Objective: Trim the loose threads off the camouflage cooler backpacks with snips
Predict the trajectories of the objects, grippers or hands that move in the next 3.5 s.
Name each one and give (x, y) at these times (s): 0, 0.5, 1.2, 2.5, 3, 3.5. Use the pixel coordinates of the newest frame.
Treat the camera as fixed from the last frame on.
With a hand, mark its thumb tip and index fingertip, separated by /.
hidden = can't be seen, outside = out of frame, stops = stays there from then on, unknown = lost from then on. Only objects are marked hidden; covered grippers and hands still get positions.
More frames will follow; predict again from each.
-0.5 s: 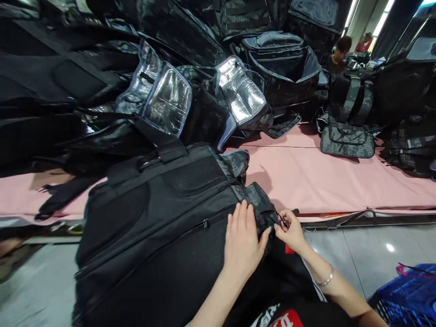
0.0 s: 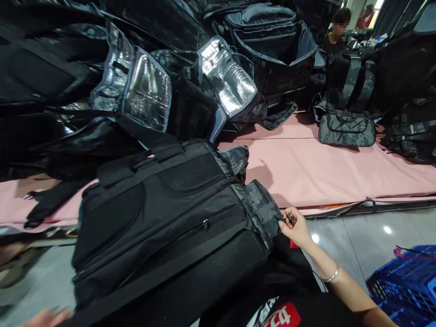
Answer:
camouflage cooler backpack: (170, 232) (170, 238) (171, 242) (171, 232) (170, 236) (170, 237)
thread snips with red ribbon: (288, 220) (290, 221) (258, 250) (279, 241) (270, 245) (263, 248)
right hand: (280, 224)/(286, 221) (283, 226)/(284, 216) (263, 252)/(258, 251) (262, 247)/(267, 251) (267, 249)/(263, 243) (271, 249)/(265, 248)

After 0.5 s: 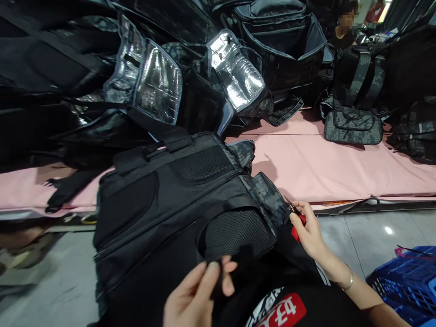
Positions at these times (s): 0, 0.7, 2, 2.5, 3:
thread snips with red ribbon: (296, 213) (266, 237) (286, 230) (277, 234) (272, 236)
left hand: (226, 263)/(229, 260) (251, 251)/(253, 255) (265, 253)/(261, 244) (254, 249)/(250, 246) (256, 253)/(252, 248)
right hand: (290, 217)/(291, 208) (271, 240)/(267, 239) (271, 235)/(274, 239) (275, 237)/(271, 232) (279, 236)/(274, 235)

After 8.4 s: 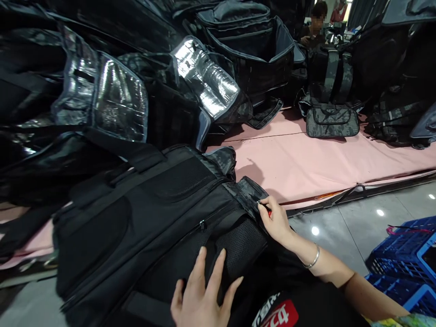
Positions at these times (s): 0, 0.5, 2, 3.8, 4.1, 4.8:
camouflage cooler backpack: (157, 232) (157, 237) (182, 238) (111, 229) (106, 251) (217, 226)
thread snips with red ribbon: (264, 207) (256, 212) (289, 203) (267, 148) (269, 114) (230, 208)
left hand: (229, 275)/(224, 251) (150, 305)/(135, 284) outside outside unknown
right hand: (260, 206)/(259, 205) (250, 216)/(251, 213) (283, 205)/(281, 203) (260, 152)/(259, 150) (258, 111)/(252, 110) (252, 215)/(227, 219)

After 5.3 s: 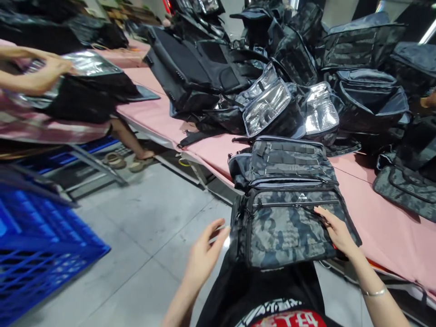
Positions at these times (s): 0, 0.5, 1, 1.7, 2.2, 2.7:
camouflage cooler backpack: (290, 200) (291, 202) (284, 193) (288, 191) (287, 193) (290, 190)
thread snips with red ribbon: (324, 220) (329, 227) (323, 226) (323, 227) (326, 225) (357, 224)
left hand: (227, 230)/(224, 223) (234, 231)/(237, 229) (278, 186)/(279, 184) (291, 177)/(291, 179) (289, 180)/(289, 182) (276, 168)/(272, 166)
right hand: (328, 224)/(315, 211) (333, 231)/(322, 217) (332, 238)/(316, 218) (330, 237)/(314, 218) (330, 231)/(320, 217) (349, 218)/(346, 216)

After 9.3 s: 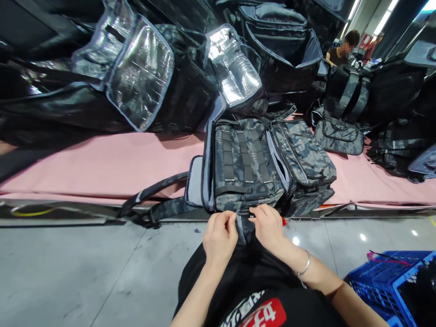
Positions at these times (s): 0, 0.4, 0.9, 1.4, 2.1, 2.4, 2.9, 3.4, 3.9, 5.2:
camouflage cooler backpack: (264, 170) (265, 171) (266, 171) (261, 175) (260, 174) (261, 174) (259, 173) (260, 174) (261, 174) (256, 178)
thread snips with red ribbon: (249, 215) (247, 213) (266, 205) (274, 212) (246, 210) (246, 213) (256, 213) (263, 206) (259, 218) (266, 238)
left hand: (232, 216)/(234, 217) (233, 218)/(235, 222) (240, 195)/(244, 193) (218, 202)/(217, 205) (223, 220)/(223, 217) (223, 220)/(222, 217) (235, 229)/(239, 226) (228, 218)/(229, 220) (221, 214)/(220, 214) (251, 225)/(248, 229)
right hand: (252, 217)/(249, 212) (253, 216)/(249, 213) (263, 205)/(259, 193) (273, 211)/(266, 206) (251, 213)/(246, 213) (248, 216)/(245, 213) (239, 216)/(247, 216) (249, 206)/(247, 206) (258, 225)/(257, 214) (265, 230)/(257, 228)

